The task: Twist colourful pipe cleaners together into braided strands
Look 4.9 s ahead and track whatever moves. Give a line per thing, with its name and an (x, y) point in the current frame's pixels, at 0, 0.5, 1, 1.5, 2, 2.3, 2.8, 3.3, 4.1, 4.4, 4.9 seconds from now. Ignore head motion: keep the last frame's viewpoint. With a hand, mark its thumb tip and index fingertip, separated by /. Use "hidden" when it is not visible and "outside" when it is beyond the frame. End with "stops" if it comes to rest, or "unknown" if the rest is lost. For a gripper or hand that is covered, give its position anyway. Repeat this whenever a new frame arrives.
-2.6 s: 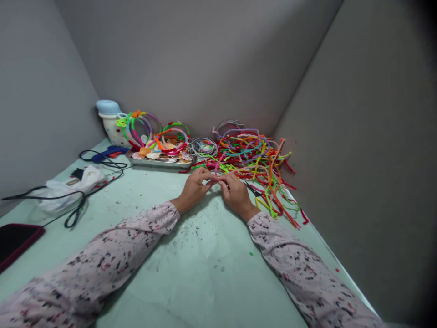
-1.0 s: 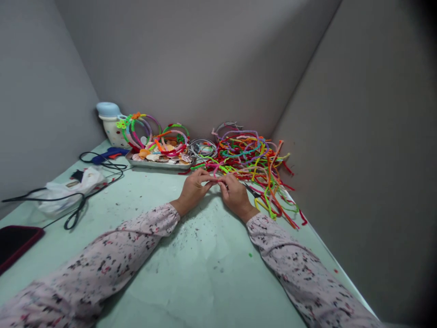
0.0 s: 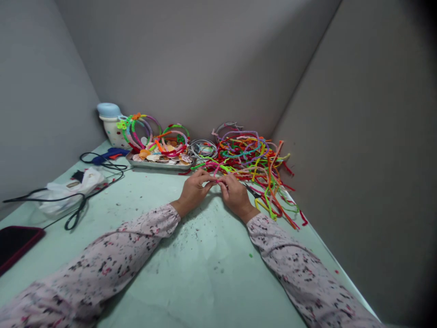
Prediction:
pink pipe cleaner wound on a thin hoop: (216, 175) (218, 175) (218, 175) (218, 177) (218, 179) (219, 179) (218, 181) (220, 178) (220, 180) (221, 178) (216, 188)
left hand: (216, 182)/(218, 179) (215, 182)/(217, 181) (215, 183)/(216, 182) (215, 183)/(217, 182) (215, 183)/(216, 185) (214, 183)/(216, 186) (213, 183)/(217, 184) (207, 176)/(208, 167) (212, 186)/(219, 186) (210, 181)/(217, 177) (215, 183)/(217, 179)
right hand: (221, 183)/(217, 182) (220, 183)/(217, 182) (220, 184)/(216, 182) (220, 184)/(216, 182) (220, 184)/(216, 182) (220, 184)/(216, 183) (221, 183)/(216, 182) (226, 178)/(222, 178) (232, 177)/(228, 174) (236, 174)/(232, 173) (227, 178)/(223, 177)

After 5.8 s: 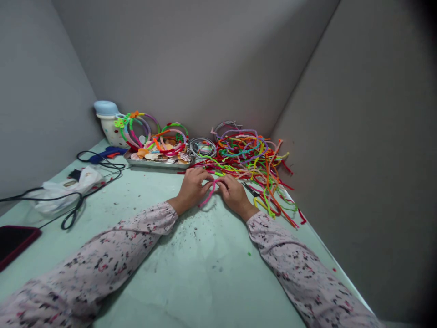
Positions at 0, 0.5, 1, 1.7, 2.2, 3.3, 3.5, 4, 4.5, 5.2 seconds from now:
pink pipe cleaner wound on a thin hoop: (212, 191) (210, 190) (211, 191) (212, 192) (210, 185) (211, 180) stops
right hand: (219, 183)/(216, 183) (218, 184)/(214, 184) (219, 184)/(214, 184) (218, 185)/(214, 185) (217, 187)/(213, 187) (223, 184)/(218, 173) (216, 186)/(214, 182) stops

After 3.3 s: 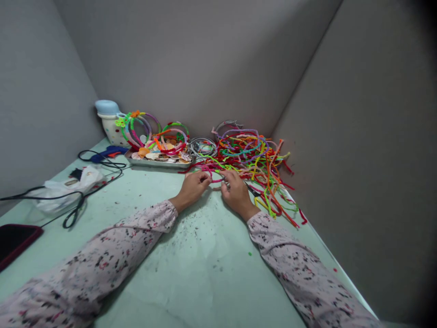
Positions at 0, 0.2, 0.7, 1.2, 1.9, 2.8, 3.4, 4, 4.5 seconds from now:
right hand: (224, 184)/(218, 173) (217, 186)/(215, 181) (217, 186)/(214, 186) (216, 187)/(213, 185) (217, 185)/(214, 184) (219, 182)/(216, 180) stops

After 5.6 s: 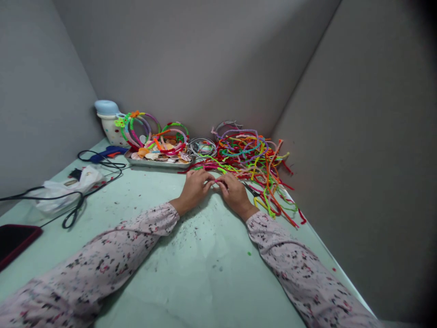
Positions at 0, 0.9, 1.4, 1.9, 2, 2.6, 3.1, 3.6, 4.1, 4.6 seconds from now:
left hand: (214, 182)/(214, 182) (213, 180)/(214, 184) (214, 180)/(214, 184) (213, 181)/(213, 185) (213, 181)/(214, 185) (213, 180)/(212, 187) (202, 172)/(202, 164) (207, 183)/(216, 184) (212, 178)/(213, 174) (217, 182)/(215, 178)
right hand: (219, 182)/(216, 182) (219, 183)/(216, 183) (219, 183)/(215, 182) (219, 183)/(215, 183) (219, 182)/(215, 182) (218, 183)/(215, 183) (225, 178)/(222, 177) (228, 176)/(225, 175) (224, 179)/(220, 178) (220, 181)/(217, 180)

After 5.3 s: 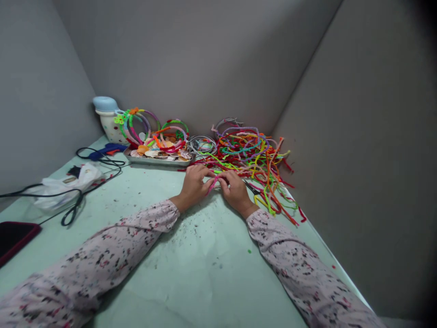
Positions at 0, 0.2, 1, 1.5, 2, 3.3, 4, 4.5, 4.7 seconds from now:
pink pipe cleaner wound on a thin hoop: (213, 184) (211, 188) (207, 180) (206, 173) (208, 172) (210, 174) (214, 172) stops

